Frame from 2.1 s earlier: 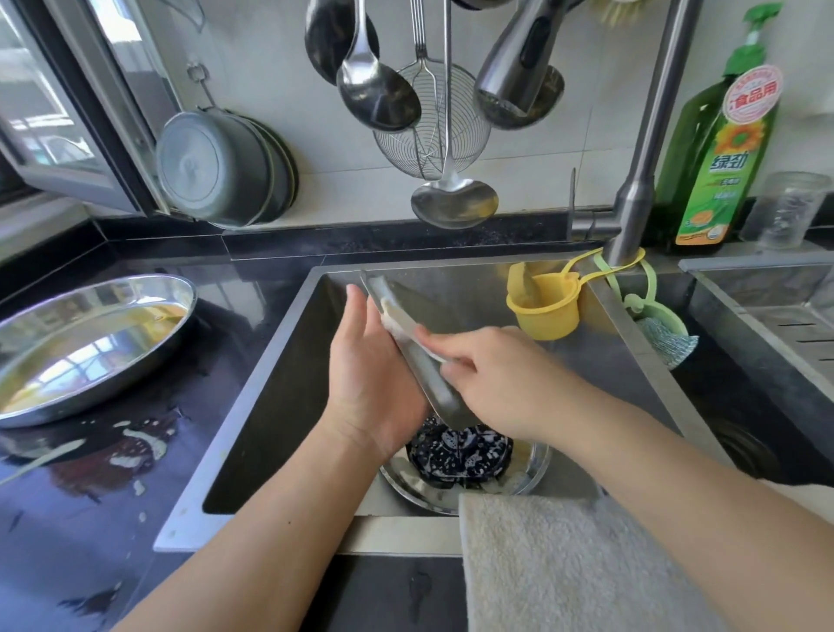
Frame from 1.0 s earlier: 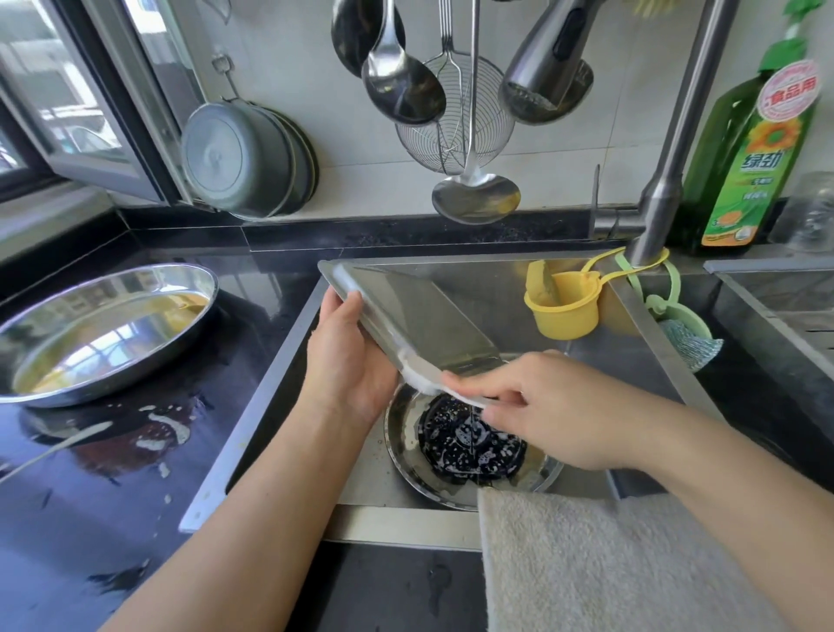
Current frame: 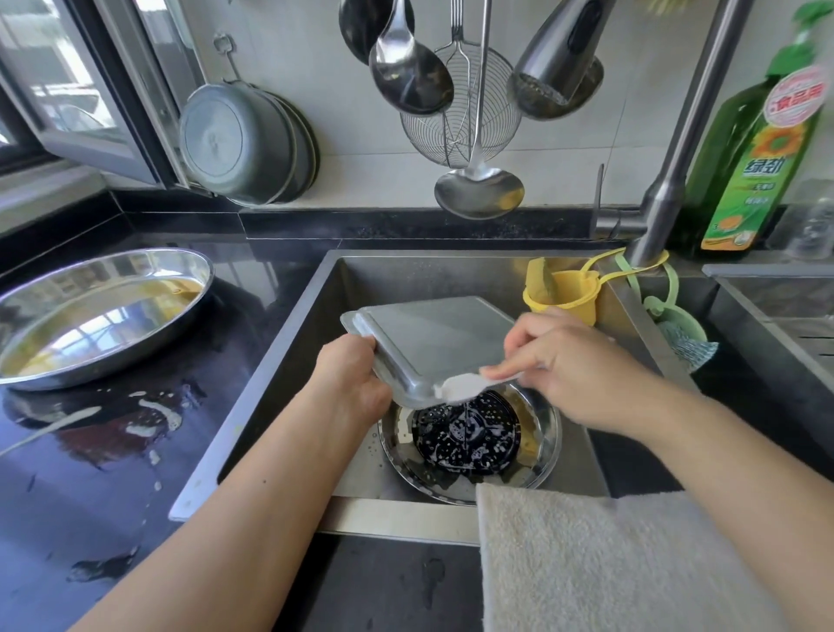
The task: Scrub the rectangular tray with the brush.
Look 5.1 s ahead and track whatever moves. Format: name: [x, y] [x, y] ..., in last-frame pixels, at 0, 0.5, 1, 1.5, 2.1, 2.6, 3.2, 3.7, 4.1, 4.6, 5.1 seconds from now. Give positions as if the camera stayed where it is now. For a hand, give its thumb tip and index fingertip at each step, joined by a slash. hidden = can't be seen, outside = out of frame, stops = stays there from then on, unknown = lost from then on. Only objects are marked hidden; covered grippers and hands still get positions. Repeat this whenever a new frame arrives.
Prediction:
gray rectangular tray: [437, 344] [453, 337] [437, 333] [444, 339] [439, 328] [436, 339] [448, 337] [471, 315] [486, 350] [499, 377] [485, 353]
small white scrub brush: [480, 382] [446, 398] [574, 342] [520, 367] [577, 335] [500, 371] [465, 381] [466, 339] [543, 280] [553, 293] [554, 301]
left hand: [370, 347]/[388, 333] [379, 351]/[399, 344] [353, 340]/[372, 330] [363, 337]/[378, 332] [349, 340]/[370, 328] [361, 338]/[376, 330] [400, 314]/[417, 320] [461, 304]/[458, 322] [424, 303]/[441, 325] [431, 315]/[449, 336] [415, 303]/[437, 313]
right hand: [504, 377]/[476, 374] [472, 393]/[451, 393] [597, 347]/[575, 340] [543, 363]/[529, 365] [602, 335]/[583, 332] [528, 366]/[510, 367] [498, 383]/[470, 373] [488, 349]/[467, 329] [578, 306]/[559, 279] [582, 316]/[567, 293] [581, 322]/[567, 300]

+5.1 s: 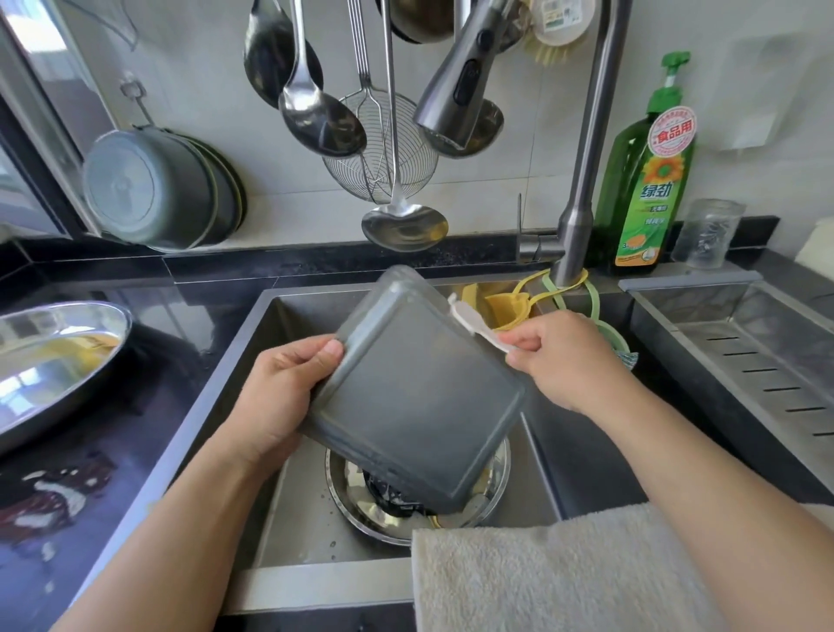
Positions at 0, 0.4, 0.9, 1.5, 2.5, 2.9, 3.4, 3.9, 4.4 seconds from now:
gray rectangular tray: [417, 388] [411, 374] [162, 499] [109, 535] [119, 522] [135, 516] [129, 520] [108, 499] [129, 494]
small white scrub brush: [482, 328] [449, 308] [91, 445] [33, 506] [63, 454] [32, 483] [97, 472] [30, 561] [24, 623]
left hand: [342, 345]/[366, 352] [335, 339]/[358, 354] [6, 542]/[51, 524] outside/[62, 517] outside/[50, 524] outside/[66, 513] outside/[64, 520] outside/[60, 514] [9, 631]/[66, 513]
right hand: [508, 347]/[495, 326] [477, 333]/[461, 303] [167, 438]/[69, 423] [81, 481]/[27, 494] [110, 441]/[56, 447] [81, 450]/[27, 468] [134, 445]/[77, 458] [96, 533]/[11, 541] [91, 602]/outside

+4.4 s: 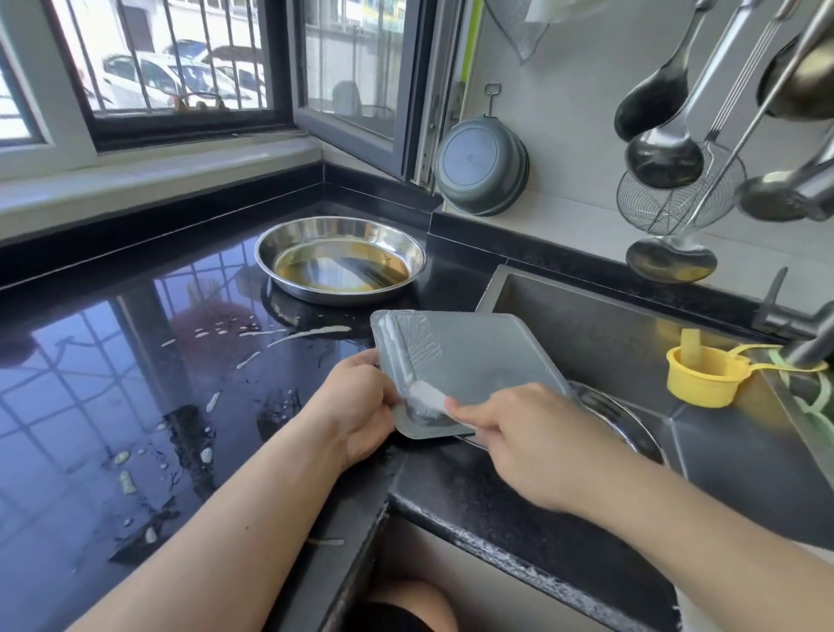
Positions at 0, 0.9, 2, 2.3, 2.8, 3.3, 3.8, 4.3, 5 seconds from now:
gray rectangular tray: [469, 365] [469, 364] [452, 375] [447, 378] [449, 373] [464, 382] [462, 387] [468, 421] [474, 420]
small white scrub brush: [443, 405] [453, 416] [492, 382] [485, 375] [457, 407] [418, 331] [426, 320] [438, 338] [426, 336]
left hand: [394, 409]/[423, 359] [399, 387]/[420, 344] [412, 391]/[400, 351] [410, 393]/[400, 361] [409, 395]/[396, 372] [410, 395]/[396, 376] [406, 394]/[388, 394] [415, 390]/[407, 378] [415, 388]/[407, 376]
right hand: [480, 412]/[429, 385] [480, 442]/[446, 386] [525, 394]/[479, 369] [519, 382]/[474, 363] [488, 403]/[443, 402] [441, 323]/[432, 328] [447, 313]/[430, 324] [469, 342]/[441, 335] [457, 335]/[427, 333]

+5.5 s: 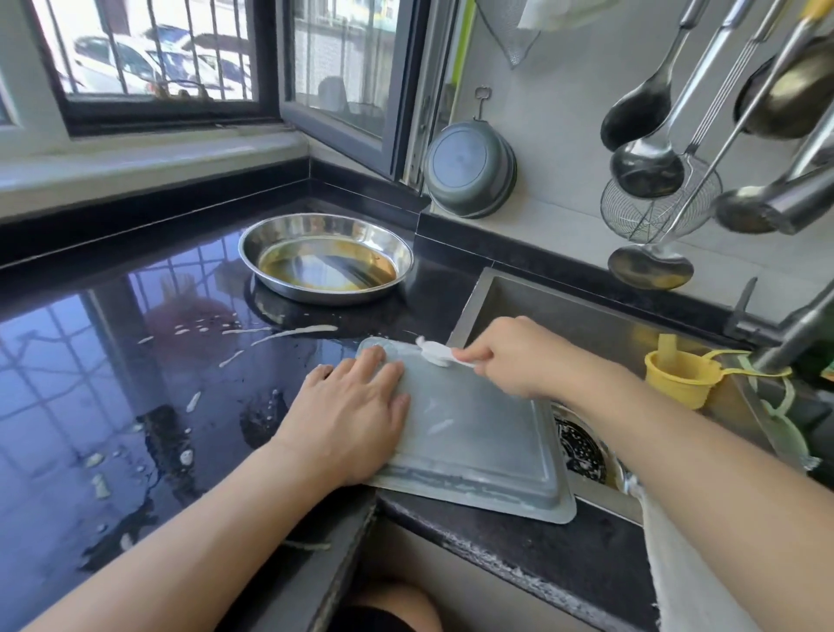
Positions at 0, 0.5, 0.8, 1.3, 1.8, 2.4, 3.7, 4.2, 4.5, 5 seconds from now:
gray rectangular tray: [459, 422] [459, 422] [459, 422] [459, 422] [459, 422] [459, 422] [440, 406] [446, 406] [448, 409] [458, 411]
small white scrub brush: [450, 356] [461, 348] [453, 347] [429, 377] [473, 352] [464, 369] [445, 446] [446, 463] [487, 470] [483, 472]
left hand: [404, 391]/[395, 377] [400, 388]/[388, 380] [397, 388]/[380, 385] [390, 387]/[377, 389] [388, 385]/[377, 387] [390, 386]/[377, 389] [363, 379]/[386, 351] [364, 383]/[384, 360] [366, 383]/[399, 352] [372, 395]/[411, 363]
right hand: [481, 355]/[443, 349] [492, 346]/[451, 347] [484, 350]/[445, 339] [464, 377]/[422, 370] [504, 352]/[463, 340] [496, 367]/[454, 358] [468, 451]/[430, 434] [480, 469]/[430, 439] [518, 488]/[473, 450] [523, 493]/[470, 451]

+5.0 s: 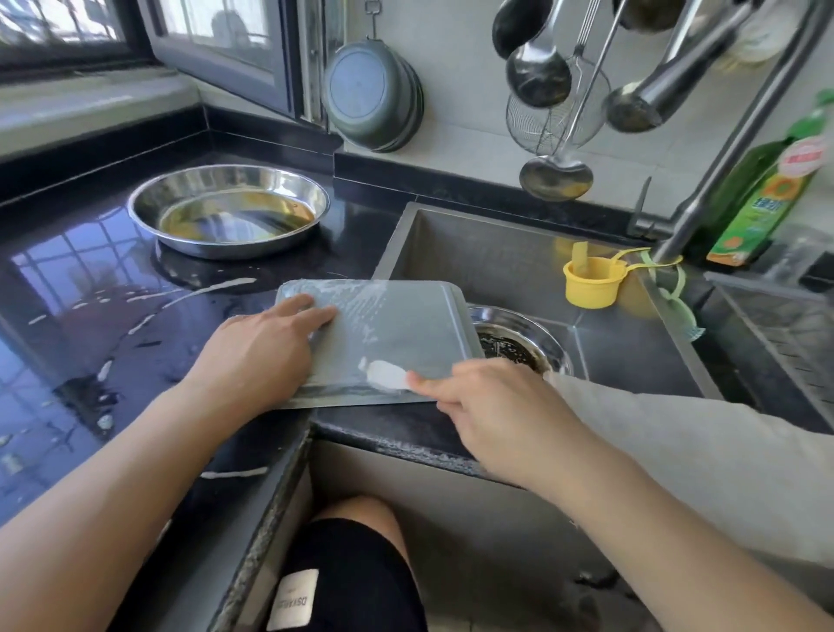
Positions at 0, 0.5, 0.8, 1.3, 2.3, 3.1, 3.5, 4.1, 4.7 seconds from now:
small white scrub brush: [404, 381] [520, 361] [515, 383] [497, 374] [482, 324] [474, 304] [491, 343] [496, 355] [491, 348]
left hand: [298, 336]/[333, 300] [305, 329]/[339, 295] [307, 329]/[331, 304] [310, 331]/[339, 304] [324, 331]/[345, 308] [324, 333]/[340, 314] [317, 337]/[343, 313] [332, 328]/[346, 316] [318, 332]/[347, 312]
right hand: [441, 391]/[389, 365] [543, 365]/[512, 357] [537, 398]/[513, 392] [514, 399]/[504, 410] [501, 339]/[495, 346] [489, 322]/[479, 338] [507, 352]/[491, 361] [527, 364]/[489, 348] [519, 361]/[485, 347]

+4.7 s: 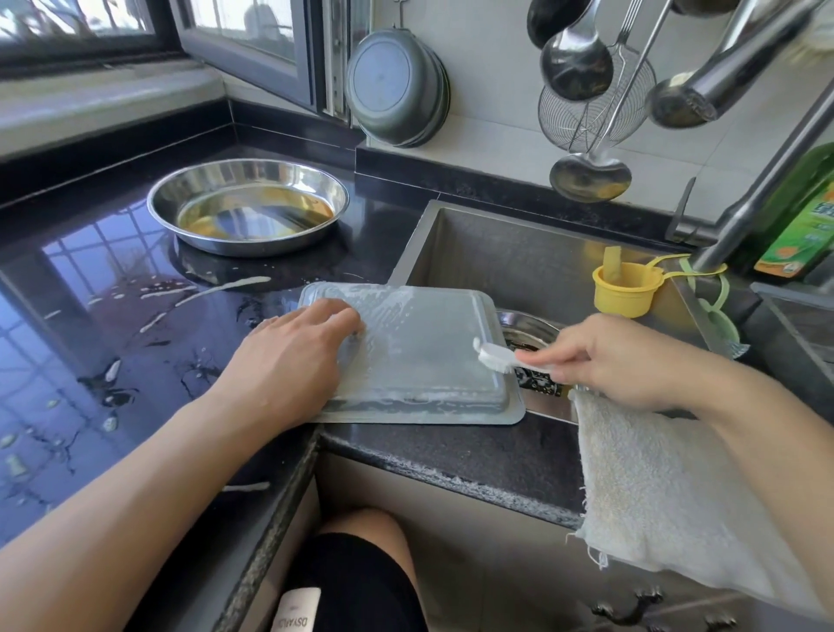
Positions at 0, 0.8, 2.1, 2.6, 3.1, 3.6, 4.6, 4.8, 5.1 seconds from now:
small white scrub brush: [513, 361] [517, 389] [514, 397] [499, 376] [494, 369] [510, 384] [450, 371] [426, 374] [408, 367]
right hand: [544, 375]/[507, 360] [546, 399]/[507, 371] [533, 418]/[500, 372] [528, 385]/[492, 377] [523, 381]/[484, 364] [530, 394]/[493, 371] [471, 380]/[435, 357] [452, 383]/[415, 361] [440, 374]/[406, 359]

